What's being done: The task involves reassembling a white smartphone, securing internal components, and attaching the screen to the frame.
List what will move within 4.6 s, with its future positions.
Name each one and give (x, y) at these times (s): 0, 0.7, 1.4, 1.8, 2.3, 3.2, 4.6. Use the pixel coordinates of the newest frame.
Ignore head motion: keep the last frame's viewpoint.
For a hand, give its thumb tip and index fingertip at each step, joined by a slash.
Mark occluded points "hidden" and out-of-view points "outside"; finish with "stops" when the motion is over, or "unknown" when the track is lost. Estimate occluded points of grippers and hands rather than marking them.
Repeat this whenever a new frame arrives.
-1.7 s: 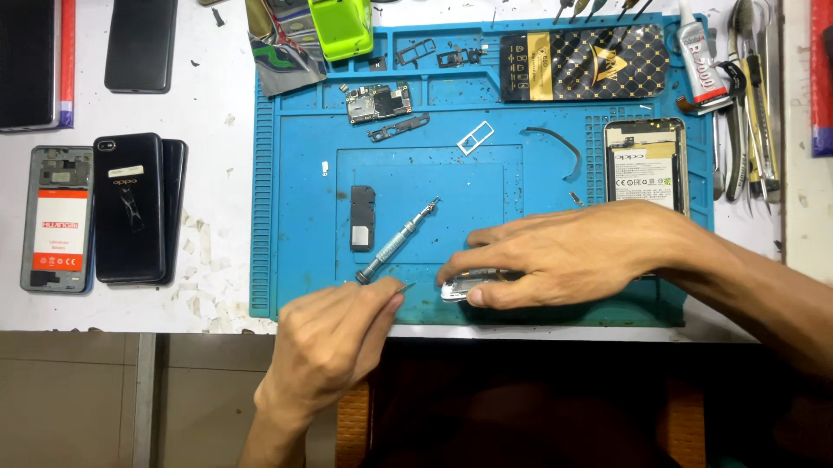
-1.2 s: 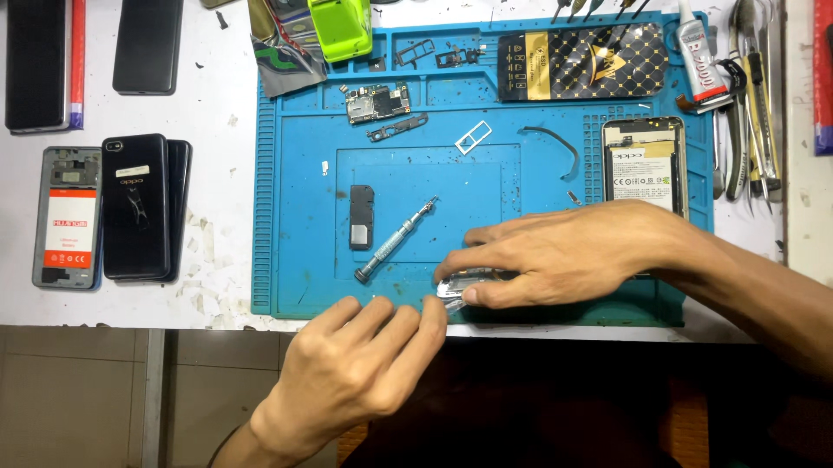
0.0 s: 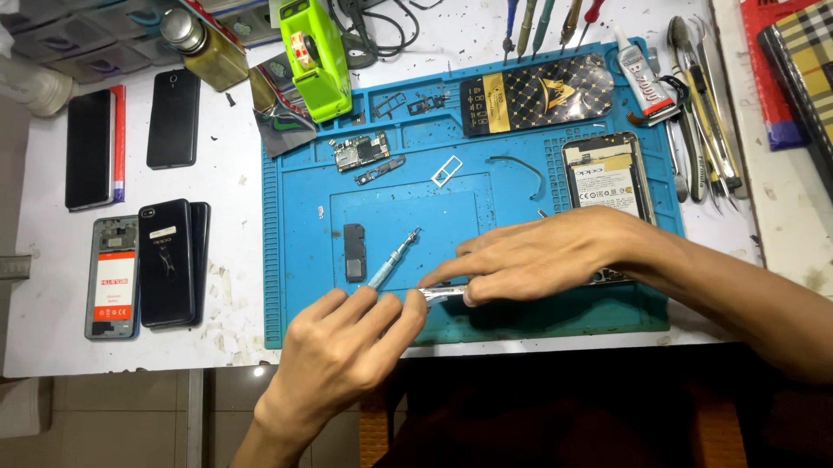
white smartphone (screen and frame): (501, 286) (499, 284) (491, 284) (495, 281) (513, 281) (505, 296) (490, 307)
left hand: (411, 292)/(411, 300) (425, 300)/(426, 296) (422, 301)/(430, 296) (423, 290)/(429, 311) (429, 297)/(440, 307) (422, 318)/(433, 325) (445, 331)/(437, 320)
right hand: (466, 297)/(421, 284) (507, 321)/(416, 280) (504, 313)/(418, 283) (514, 301)/(424, 293) (511, 297)/(467, 304) (514, 308)/(446, 312) (493, 325)/(427, 289)

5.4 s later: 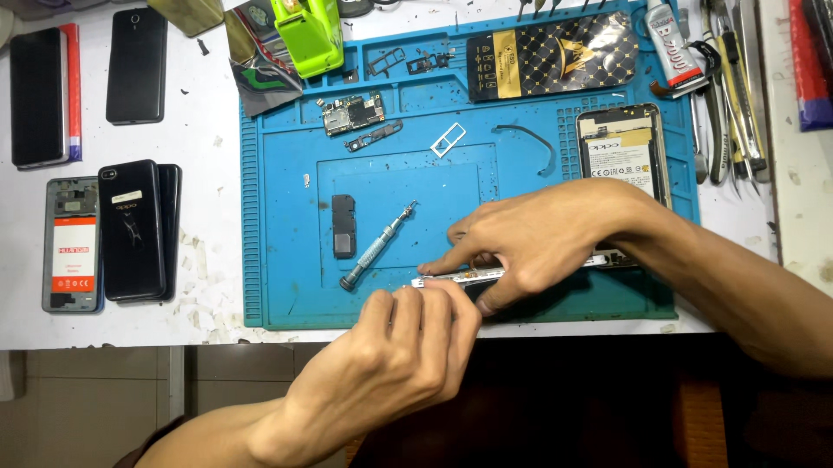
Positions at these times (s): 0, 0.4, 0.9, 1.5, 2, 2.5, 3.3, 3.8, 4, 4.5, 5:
white smartphone (screen and frame): (495, 272) (502, 275) (482, 229) (572, 244) (571, 233) (557, 204) (548, 199) (546, 202) (545, 203) (544, 203) (538, 194)
thin metal pry tool with black handle: hidden hidden (420, 280) (545, 298) (561, 297) hidden hidden hidden hidden (523, 261) (530, 255)
left hand: (436, 299)/(424, 289) (435, 296)/(432, 293) (418, 270)/(393, 258) (550, 316)/(522, 300) (539, 295)/(529, 293) (540, 260)/(523, 255) (540, 258)/(522, 257) (541, 260)/(524, 262) (542, 262)/(524, 263) (517, 256)/(511, 241) (533, 249)/(522, 234)
right hand: (477, 310)/(416, 272) (503, 308)/(424, 272) (472, 288)/(479, 153) (562, 301)/(639, 226) (586, 286)/(663, 270) (562, 260)/(613, 256) (566, 252)/(622, 258) (568, 255)/(621, 258) (568, 258)/(620, 258) (560, 258)/(609, 257) (557, 246)/(599, 254)

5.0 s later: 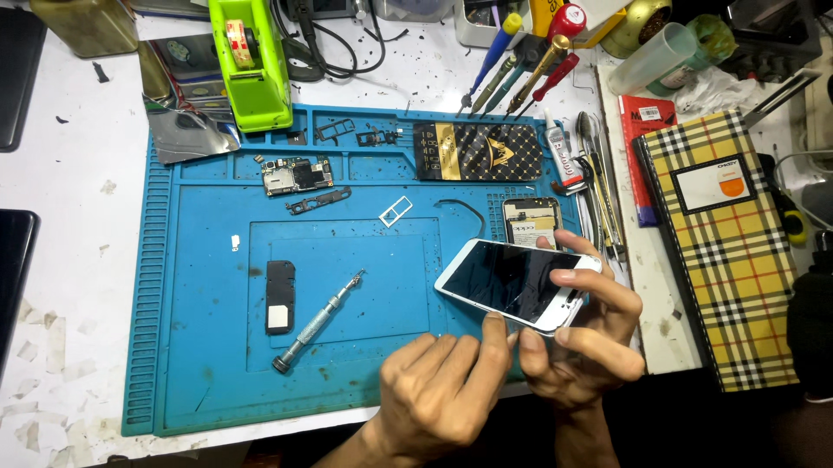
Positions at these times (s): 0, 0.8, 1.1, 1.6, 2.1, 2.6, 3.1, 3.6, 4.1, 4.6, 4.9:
white smartphone (screen and frame): (515, 285) (511, 281) (510, 283) (519, 276) (529, 279) (510, 287) (506, 288) (533, 268) (546, 264) (547, 257) (539, 257)
thin metal pry tool with black handle: (512, 341) (504, 332) (515, 333) (520, 331) hidden hidden hidden hidden (465, 312) (458, 306) (450, 305)
left hand: (519, 336)/(498, 319) (484, 336)/(483, 322) (488, 334)/(492, 323) (494, 319)/(496, 319) (513, 333)/(497, 309) (440, 319)/(447, 307) (448, 331)/(453, 313) (426, 325)/(443, 308) (460, 318)/(460, 312) (453, 309)/(452, 318) (447, 309)/(445, 315)
right hand: (535, 332)/(573, 341) (526, 333)/(561, 337) (529, 348)/(556, 337) (534, 339)/(561, 332) (540, 335)/(568, 334) (519, 319)/(562, 327) (515, 317)/(569, 313) (570, 266)/(621, 259) (597, 233)/(625, 216) (571, 244)/(623, 221) (556, 248)/(616, 223)

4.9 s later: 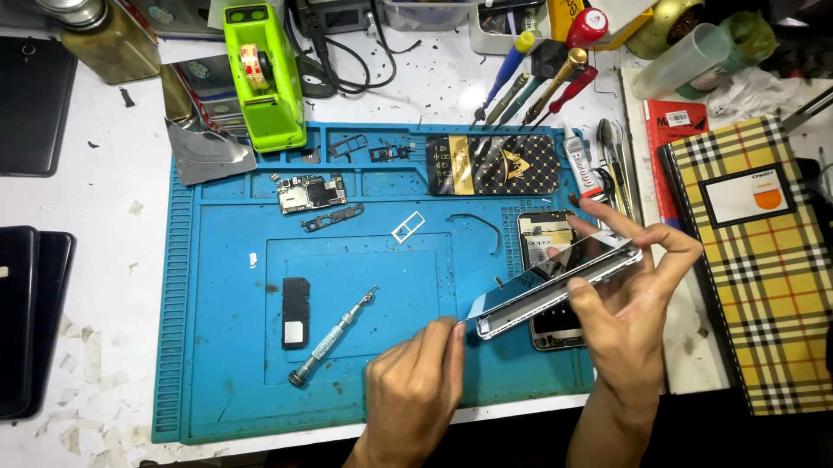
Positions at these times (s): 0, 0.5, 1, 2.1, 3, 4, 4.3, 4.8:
white smartphone (screen and frame): (554, 282) (548, 290) (557, 337) (503, 362) (500, 423) (475, 411) (474, 412) (490, 388)
thin metal pry tool with black handle: (465, 324) (247, 303) (238, 337) stops
left hand: (461, 328)/(459, 334) (261, 309)/(222, 278) (557, 425)/(516, 304) (482, 378)/(461, 322) (499, 392)/(510, 361) (467, 383)/(453, 403) (458, 384)/(455, 409) (465, 385)/(451, 326)
right hand: (572, 274)/(637, 250) (559, 283)/(636, 273) (551, 367)/(636, 315) (497, 363)/(493, 293) (520, 358)/(539, 347) (497, 340)/(503, 331) (500, 345)/(506, 315) (492, 421)/(472, 333)

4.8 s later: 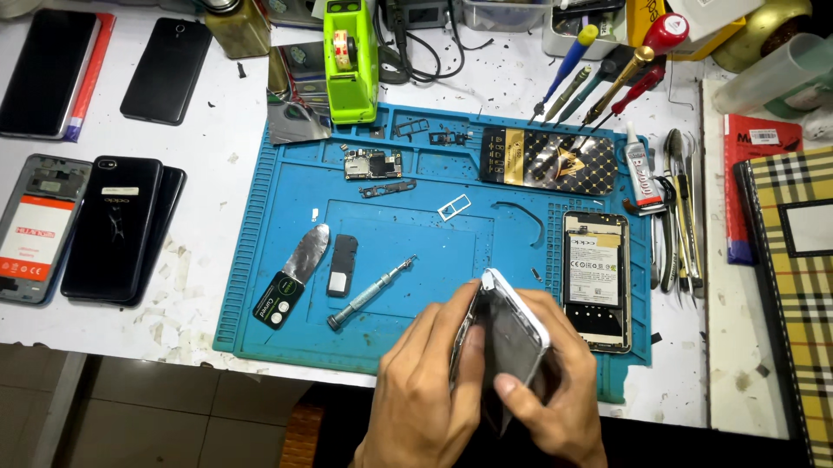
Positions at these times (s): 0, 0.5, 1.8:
white smartphone (screen and frame): (501, 344) (498, 352) (496, 327)
left hand: (477, 333)/(473, 280) (454, 329)/(457, 347) (456, 280)/(467, 296)
right hand: (498, 375)/(495, 300) (568, 344)/(536, 307) (519, 343)/(512, 286)

